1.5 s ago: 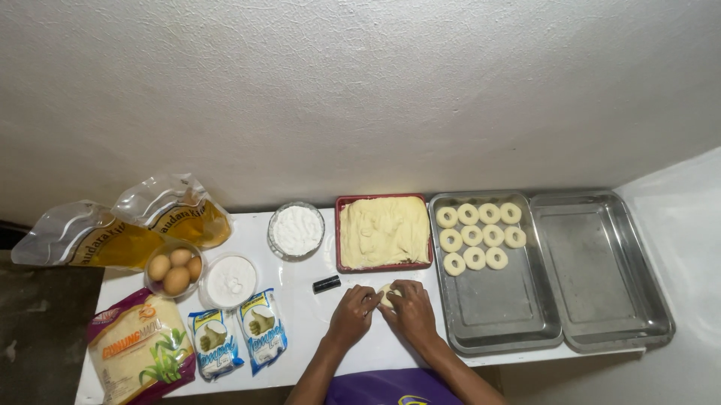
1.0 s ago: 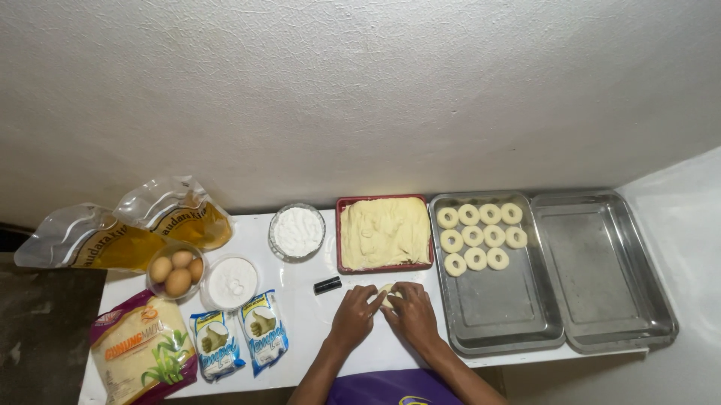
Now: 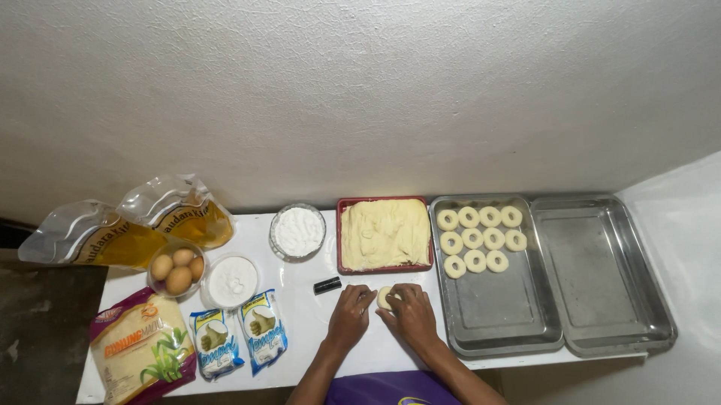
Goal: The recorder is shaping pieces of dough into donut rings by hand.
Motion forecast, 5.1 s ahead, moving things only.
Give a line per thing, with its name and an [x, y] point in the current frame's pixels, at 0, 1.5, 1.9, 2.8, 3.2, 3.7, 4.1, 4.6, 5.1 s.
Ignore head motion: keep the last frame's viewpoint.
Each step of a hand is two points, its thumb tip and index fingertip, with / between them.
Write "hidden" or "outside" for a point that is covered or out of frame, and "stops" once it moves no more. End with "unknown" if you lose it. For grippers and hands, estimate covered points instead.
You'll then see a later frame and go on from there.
left hand: [364, 305]/[375, 292] [381, 293]/[381, 289] [388, 313]/[381, 287] [386, 314]/[377, 282] [382, 313]/[375, 281] [386, 314]/[382, 291] [387, 316]/[380, 288] [371, 296]/[378, 280] [370, 296]/[377, 280]
right hand: [381, 313]/[387, 298] [393, 306]/[395, 288] [397, 304]/[397, 286] [390, 308]/[381, 289] [387, 315]/[379, 301] [391, 298]/[389, 284] [394, 301]/[395, 291] [393, 316]/[394, 303] [387, 313]/[391, 305]

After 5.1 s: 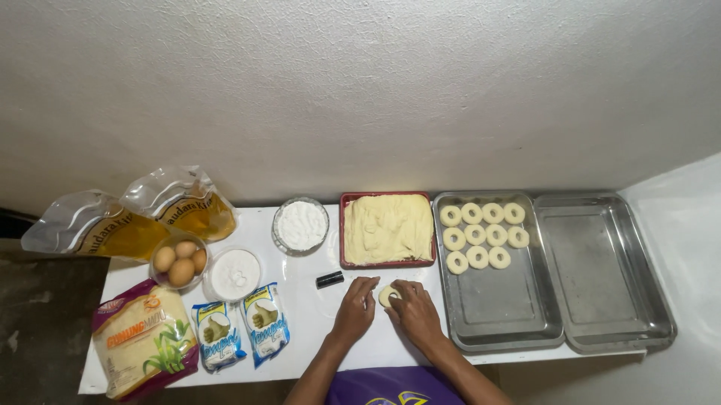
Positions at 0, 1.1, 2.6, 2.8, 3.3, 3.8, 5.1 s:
left hand: [371, 294]/[378, 278] [373, 294]/[379, 278] [388, 310]/[383, 283] [388, 311]/[384, 283] [375, 299]/[377, 277] stops

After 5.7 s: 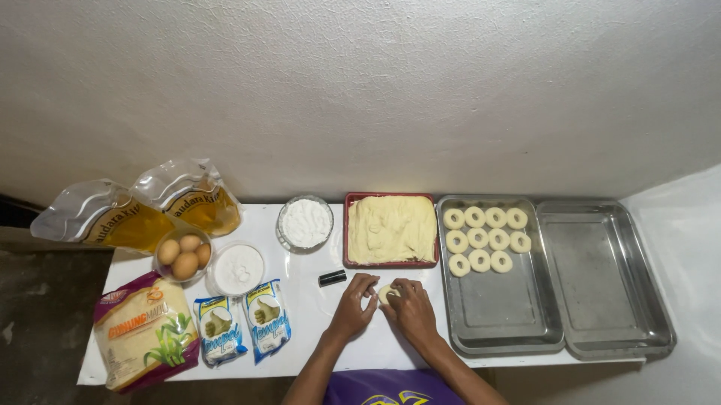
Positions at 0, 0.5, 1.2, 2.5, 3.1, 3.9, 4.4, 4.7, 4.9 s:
raw dough ring: [389, 295] [390, 297] [391, 298] [388, 296] [388, 296] [388, 299] [386, 296] [375, 293] [373, 296]
left hand: [376, 297]/[379, 280] [376, 297]/[379, 279] [375, 297]/[379, 279] [375, 296]/[378, 279] [375, 296]/[378, 279] [366, 290]/[371, 278] [349, 286]/[359, 276] [332, 290]/[344, 279] [332, 289]/[343, 279]
right hand: [382, 310]/[389, 300] [387, 313]/[391, 301] [385, 312]/[389, 298] [384, 311]/[389, 297] [384, 310]/[388, 297] [400, 294]/[403, 289] [377, 316]/[387, 298] [373, 316]/[375, 293] [374, 313]/[376, 301]

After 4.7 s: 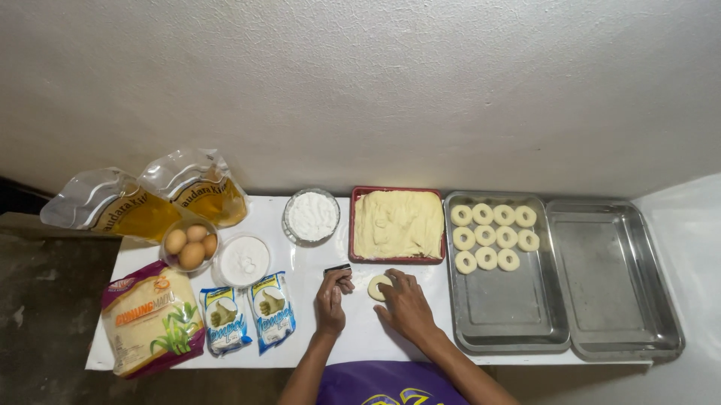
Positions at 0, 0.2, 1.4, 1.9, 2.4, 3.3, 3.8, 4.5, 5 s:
raw dough ring: [380, 288] [378, 291] [392, 291] [395, 291] [393, 284] [386, 275] [392, 291] [399, 282] [399, 288]
left hand: [338, 283]/[350, 273] [337, 282]/[348, 272] [388, 305]/[384, 285] [400, 312]/[398, 292] [393, 283]/[393, 281] [364, 270]/[384, 269] [376, 278]/[391, 277] [343, 276]/[350, 269] [336, 282]/[339, 271]
right hand: [377, 311]/[380, 288] [378, 308]/[381, 296] [385, 323]/[398, 287] [419, 326]/[427, 301] [427, 299]/[421, 288] [384, 307]/[386, 274] [394, 293]/[396, 278] [400, 303]/[402, 282] [398, 304]/[402, 291]

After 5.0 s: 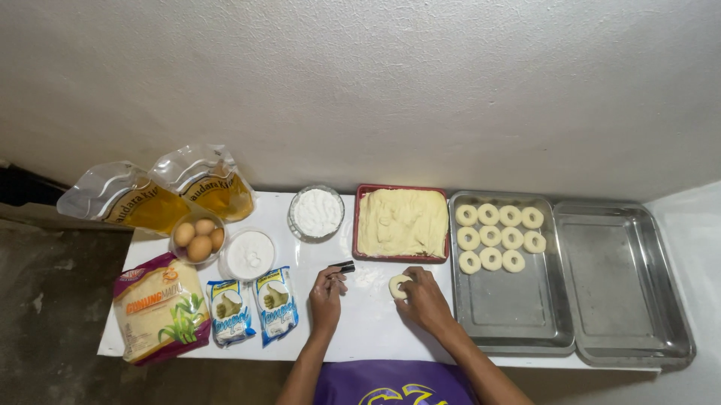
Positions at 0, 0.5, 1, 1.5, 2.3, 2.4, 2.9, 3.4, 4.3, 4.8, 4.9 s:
raw dough ring: [400, 287] [355, 297] [354, 294] [375, 283] [373, 281] [373, 281] [376, 281] [374, 284] [459, 277] [475, 293] [481, 294]
left hand: [337, 280]/[341, 269] [339, 283]/[342, 272] [328, 283]/[329, 270] [329, 282]/[329, 270] [329, 283]/[330, 270] [329, 282]/[330, 270] [331, 283]/[332, 270] [332, 284]/[333, 272] [383, 302]/[384, 290] [442, 290]/[449, 285] [458, 280]/[472, 280]
right hand: [399, 303]/[403, 291] [372, 308]/[373, 302] [358, 315]/[355, 295] [382, 282]/[387, 282] [368, 307]/[366, 278] [369, 315]/[366, 286] [378, 326]/[381, 290] [375, 309]/[376, 283] [471, 278]/[461, 273] [496, 277]/[476, 279] [496, 285]/[481, 279]

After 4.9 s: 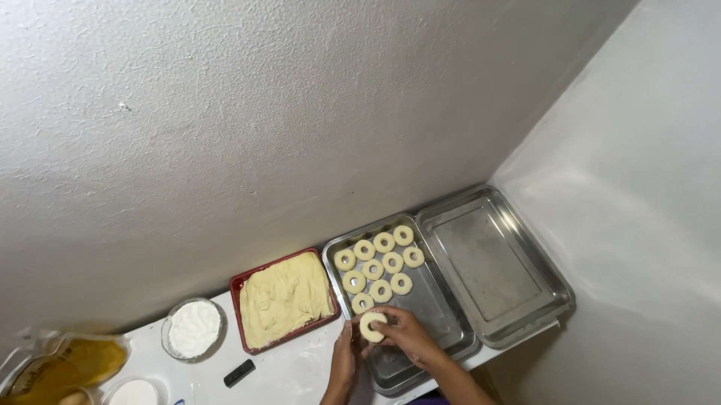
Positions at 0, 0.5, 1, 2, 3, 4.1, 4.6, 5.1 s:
raw dough ring: [373, 326] [383, 319] [391, 317] [436, 284] [416, 294] stops
left hand: [346, 321]/[364, 314] [369, 313]/[384, 308] [388, 313]/[391, 306] [371, 326]/[372, 315] [347, 335]/[351, 323] [266, 319]/[261, 296] [259, 311]/[250, 282] [261, 307]/[251, 276]
right hand: [378, 315]/[368, 312] [393, 319]/[390, 301] [396, 316]/[398, 306] [445, 280]/[435, 281] [444, 295]/[437, 287] [289, 295]/[289, 289] [271, 291]/[269, 283] [273, 289]/[272, 284]

